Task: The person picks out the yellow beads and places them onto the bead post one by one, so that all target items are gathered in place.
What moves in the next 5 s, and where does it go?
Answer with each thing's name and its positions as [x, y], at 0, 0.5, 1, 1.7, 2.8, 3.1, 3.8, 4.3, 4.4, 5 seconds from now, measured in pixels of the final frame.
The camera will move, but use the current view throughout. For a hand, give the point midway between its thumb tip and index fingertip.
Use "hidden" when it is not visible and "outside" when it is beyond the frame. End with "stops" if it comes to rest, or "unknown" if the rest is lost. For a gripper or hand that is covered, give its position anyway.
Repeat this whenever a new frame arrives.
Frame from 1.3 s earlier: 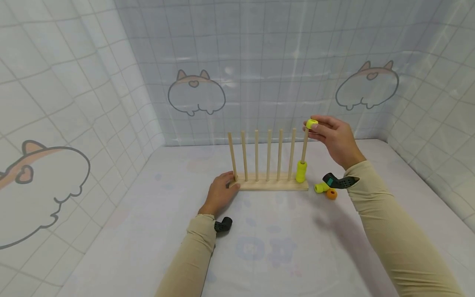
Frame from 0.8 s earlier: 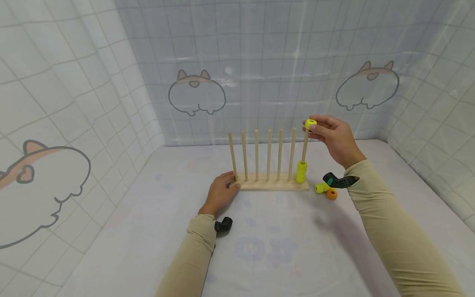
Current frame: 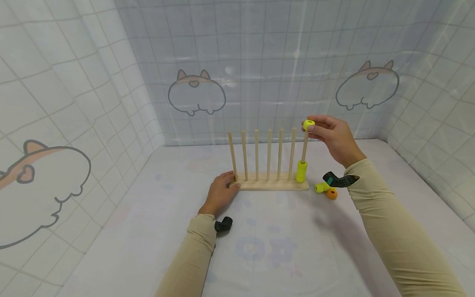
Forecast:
yellow bead: [308, 125] [304, 159] stops
yellow bead: hidden hidden [332, 185] [332, 185] [331, 184] [331, 184] [335, 178] [338, 172] stops
right hand: [302, 122] [306, 125] [322, 145] [331, 167] [326, 184] [326, 183] [330, 176] [334, 170] [334, 169] [329, 169]

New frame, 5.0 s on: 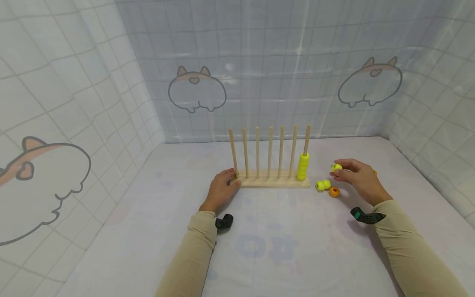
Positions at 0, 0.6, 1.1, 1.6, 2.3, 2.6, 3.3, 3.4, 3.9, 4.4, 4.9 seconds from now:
yellow bead: [336, 168] [327, 159] [323, 149] [320, 139] [316, 124] [315, 121] [311, 121] [311, 121] [308, 133] [305, 152] [305, 152]
right hand: [331, 167] [321, 157] [317, 147] [313, 137] [312, 121] [310, 119] [305, 119] [305, 119] [304, 122] [314, 136] [322, 154]

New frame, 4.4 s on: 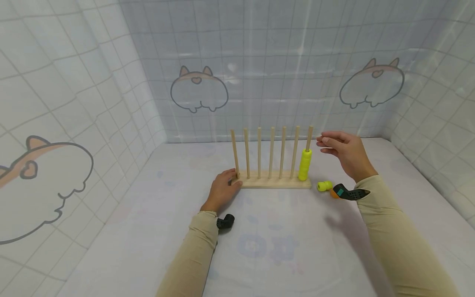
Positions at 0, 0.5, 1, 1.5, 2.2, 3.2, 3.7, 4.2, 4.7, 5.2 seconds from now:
yellow bead: [328, 186] [328, 186] [328, 186] [328, 186] [326, 184] [329, 176] [331, 171] [332, 167] stops
right hand: [316, 136] [324, 154] [327, 166] [323, 178] [320, 182] [325, 173] [326, 168] [325, 166] [325, 165] [322, 164]

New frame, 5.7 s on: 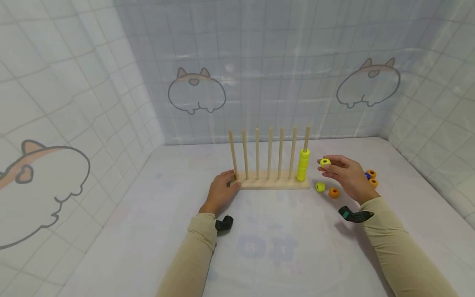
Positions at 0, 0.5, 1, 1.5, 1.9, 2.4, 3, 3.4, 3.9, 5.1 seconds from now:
yellow bead: [325, 163] [326, 155] [324, 149] [323, 137] [319, 127] [315, 122] [311, 122] [309, 123] [306, 148] [306, 148]
right hand: [318, 161] [318, 154] [317, 148] [317, 136] [315, 124] [310, 120] [305, 120] [304, 121] [303, 124] [319, 159]

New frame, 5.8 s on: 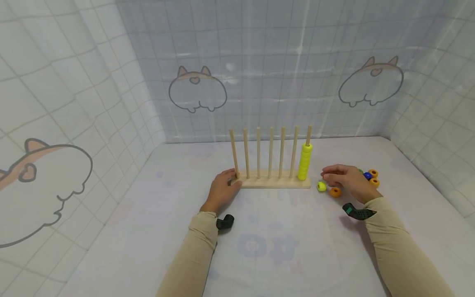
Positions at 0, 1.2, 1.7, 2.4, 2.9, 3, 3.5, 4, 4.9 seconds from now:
yellow bead: [321, 187] [321, 182] [324, 172] [325, 168] [328, 160] [328, 156] [327, 140] [319, 126] [313, 121]
right hand: [318, 174] [315, 181] [319, 168] [320, 165] [321, 157] [321, 153] [320, 138] [314, 124] [307, 120]

